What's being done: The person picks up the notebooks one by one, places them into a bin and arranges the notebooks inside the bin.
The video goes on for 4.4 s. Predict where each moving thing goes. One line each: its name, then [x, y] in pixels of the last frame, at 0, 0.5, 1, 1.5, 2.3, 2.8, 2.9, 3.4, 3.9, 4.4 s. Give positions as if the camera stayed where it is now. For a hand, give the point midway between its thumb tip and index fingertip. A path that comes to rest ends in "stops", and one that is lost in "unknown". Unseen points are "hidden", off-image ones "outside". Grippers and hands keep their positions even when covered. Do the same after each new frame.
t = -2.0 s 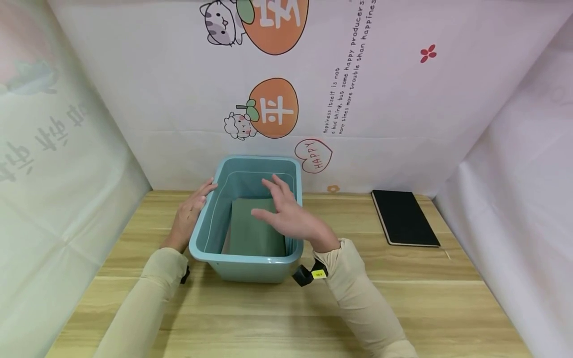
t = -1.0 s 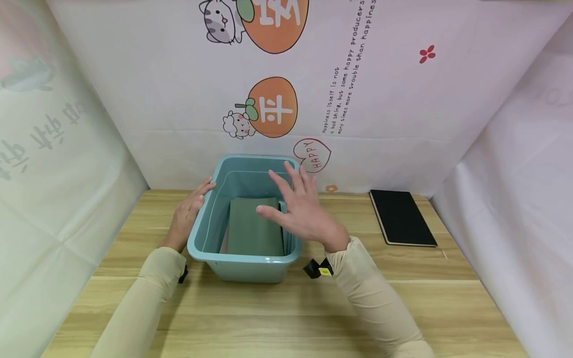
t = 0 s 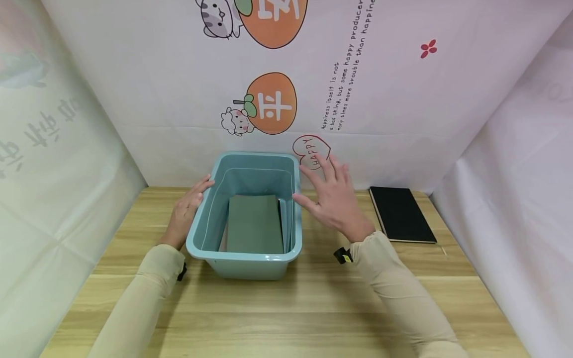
right hand: [303, 181] [319, 184] [338, 193] [354, 198] [382, 205] [400, 215] [404, 217] [410, 227] [419, 232] [426, 231]

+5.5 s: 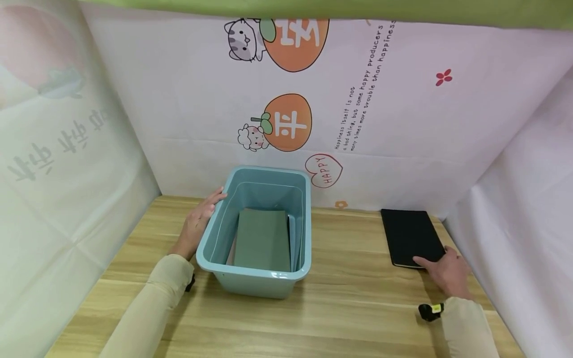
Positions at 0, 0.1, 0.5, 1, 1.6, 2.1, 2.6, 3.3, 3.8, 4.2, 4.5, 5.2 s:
black notebook: [414, 238] [414, 237] [415, 235] [415, 235] [414, 235] [416, 231] [415, 227] [414, 219] [408, 213] [403, 206] [399, 202] [389, 195]
right hand: [438, 252] [439, 251] [442, 247] [446, 244] [446, 245] [445, 243] [449, 243] [448, 234] [443, 228] [439, 222] [434, 219] [425, 207]

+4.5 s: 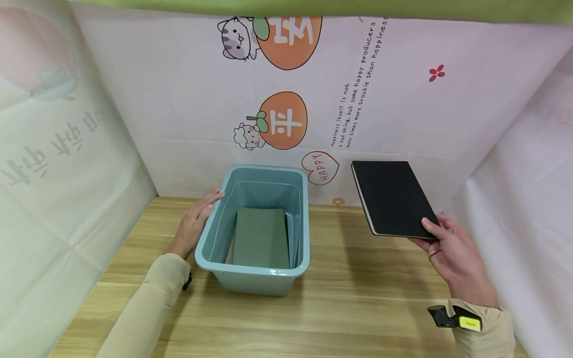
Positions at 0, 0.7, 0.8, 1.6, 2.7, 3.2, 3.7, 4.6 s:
black notebook: [394, 198] [383, 191] [381, 191] [361, 184] [326, 185] [306, 185] [294, 182] [278, 181]
right hand: [429, 214] [420, 202] [418, 202] [397, 194] [362, 196] [343, 194] [330, 191] [314, 188]

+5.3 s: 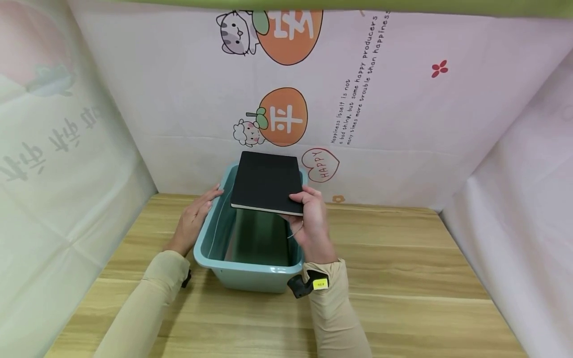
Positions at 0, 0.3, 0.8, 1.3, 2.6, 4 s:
black notebook: [268, 182] [266, 185] [269, 184] [267, 186] [258, 211] [261, 229]
right hand: [302, 190] [301, 191] [304, 187] [301, 187] [278, 200] [296, 189]

